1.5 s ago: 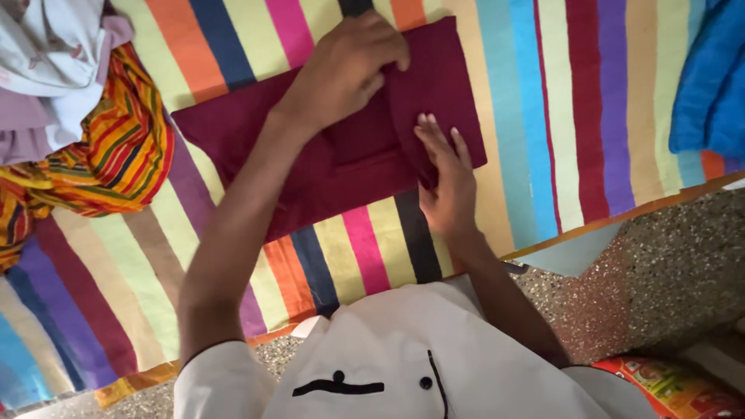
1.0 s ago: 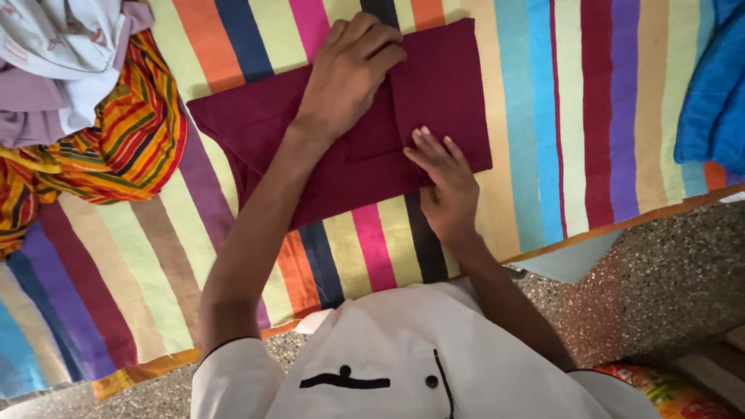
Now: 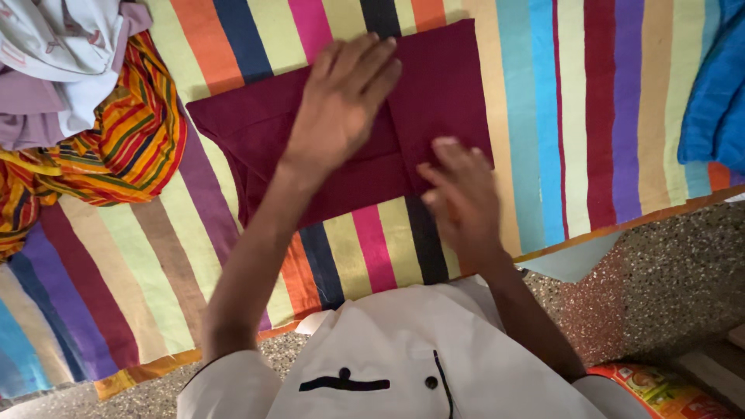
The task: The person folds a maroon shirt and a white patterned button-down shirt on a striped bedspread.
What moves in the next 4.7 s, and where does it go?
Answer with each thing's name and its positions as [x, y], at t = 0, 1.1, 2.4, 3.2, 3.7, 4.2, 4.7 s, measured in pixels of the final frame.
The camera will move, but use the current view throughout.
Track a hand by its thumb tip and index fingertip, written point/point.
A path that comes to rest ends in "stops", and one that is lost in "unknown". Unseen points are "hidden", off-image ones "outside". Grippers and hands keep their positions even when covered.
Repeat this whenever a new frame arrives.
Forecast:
maroon shirt: [349, 126] [293, 146] [287, 138] [332, 131] [339, 129] [343, 125] [344, 124]
left hand: [376, 80]/[394, 68] [322, 90]/[346, 77] [296, 128]/[274, 108] [459, 133]/[457, 101] [442, 151]/[426, 89] [394, 41]/[385, 30] [433, 21]/[427, 22]
right hand: [427, 192]/[424, 169] [386, 160]/[374, 127] [375, 148]/[373, 118] [491, 108]/[484, 90] [465, 122]/[479, 89] [403, 181]/[410, 156] [439, 162]/[441, 148]

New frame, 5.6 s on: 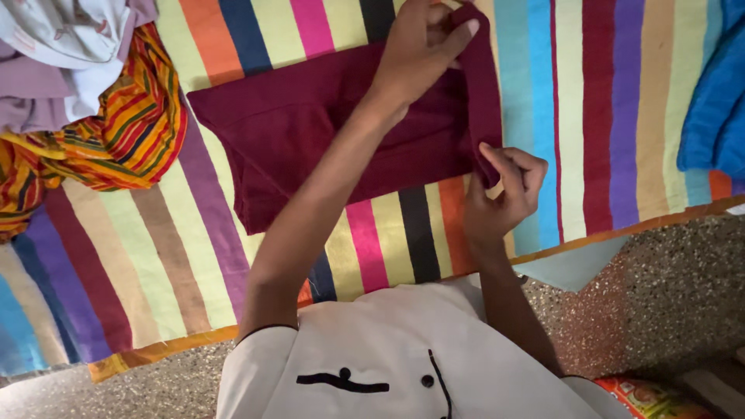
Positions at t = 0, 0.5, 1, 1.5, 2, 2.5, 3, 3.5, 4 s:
maroon shirt: [352, 126] [351, 126] [349, 124] [351, 122] [354, 124] [299, 142] [290, 138] [232, 141] [240, 143]
left hand: [470, 28]/[461, 3] [416, 52]/[406, 27] [425, 70]/[409, 27] [462, 160]/[442, 81] [362, 89]/[368, 70] [308, 93]/[297, 78] [294, 89]/[253, 63] [192, 170]/[210, 156] [237, 185]/[202, 170]
right hand: [480, 169]/[484, 147] [421, 183]/[416, 162] [455, 163]/[461, 147] [486, 61]/[513, 18] [463, 130]/[487, 132] [329, 185]/[333, 171] [361, 157]/[380, 108] [255, 179]/[220, 133] [283, 140]/[279, 96]

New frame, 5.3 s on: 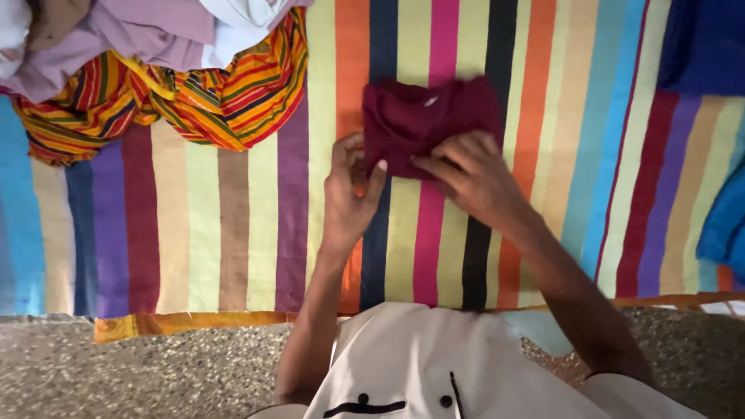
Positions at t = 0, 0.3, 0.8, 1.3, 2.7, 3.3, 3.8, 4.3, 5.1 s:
maroon shirt: [428, 126] [453, 119] [460, 114] [451, 113] [466, 149] [473, 142] [474, 138] [550, 161] outside
left hand: [383, 160]/[365, 135] [379, 129]/[364, 107] [388, 73]/[375, 55] [359, 104]/[350, 87] [380, 152]/[378, 154] [396, 125]/[363, 109] [381, 154]/[353, 129] [423, 167]/[416, 150] [658, 105]/[643, 96]
right hand: [434, 184]/[416, 161] [493, 124]/[507, 103] [497, 85]/[506, 73] [500, 95]/[527, 67] [499, 154]/[506, 143] [491, 144]/[499, 128] [498, 134]/[505, 110] [557, 147]/[566, 122] outside

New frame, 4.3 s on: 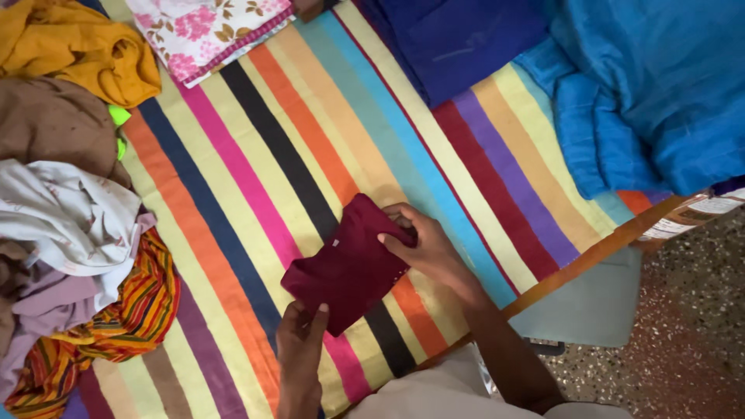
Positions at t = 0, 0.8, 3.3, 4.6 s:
maroon shirt: [349, 265] [510, 117] [383, 184] [383, 184]
white patterned button-down shirt: [70, 215] [70, 215] [70, 215] outside
left hand: [323, 310]/[318, 299] [465, 142]/[457, 142] [321, 247]/[315, 235] outside
right hand: [380, 239]/[378, 218] [549, 107]/[567, 91] unknown

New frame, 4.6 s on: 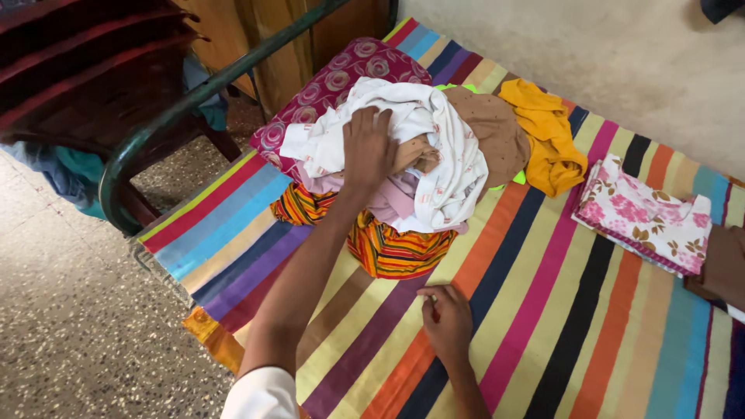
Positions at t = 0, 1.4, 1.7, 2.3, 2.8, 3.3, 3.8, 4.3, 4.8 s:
white patterned button-down shirt: [402, 140] [406, 266] [398, 272] [439, 356] [446, 340] [465, 381] outside [534, 403] [475, 390]
left hand: [392, 142]/[387, 120] [420, 272]/[416, 253] [456, 291]/[456, 275] outside [474, 369]/[480, 377] [468, 395]/[475, 376] [490, 318]/[511, 321] [512, 238]/[508, 247] [433, 227]/[426, 205]
right hand: [425, 299]/[422, 292] [438, 303]/[439, 299] [463, 306]/[465, 300] outside/[565, 411] [506, 404]/[508, 365] outside outside outside outside

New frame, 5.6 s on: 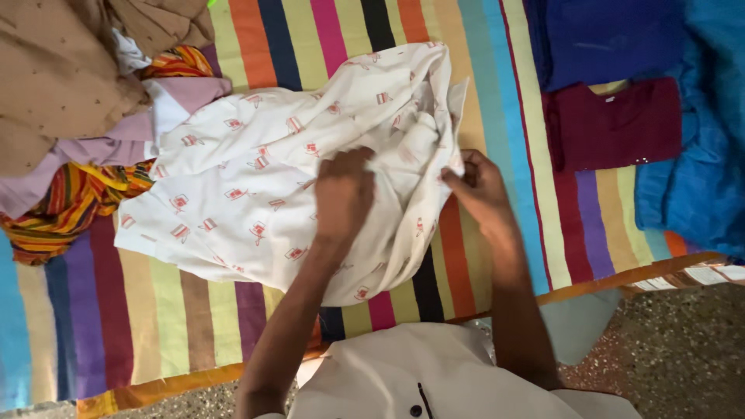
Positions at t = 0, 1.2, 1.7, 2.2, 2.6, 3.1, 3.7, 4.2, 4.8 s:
white patterned button-down shirt: [309, 180] [284, 220] [349, 226] [388, 193] [404, 166] [380, 72] [395, 127] [384, 128] [386, 134]
left hand: [365, 172]/[369, 155] [312, 264]/[289, 195] [175, 215]/[169, 201] outside outside outside [332, 271]/[271, 257] [298, 282]/[257, 258] [48, 271]/outside
right hand: [443, 172]/[448, 160] [400, 136]/[384, 125] [521, 173]/[533, 136] [655, 127]/[663, 108] outside outside [404, 229]/[412, 194] [375, 152]/[365, 138] [547, 198]/[549, 187]

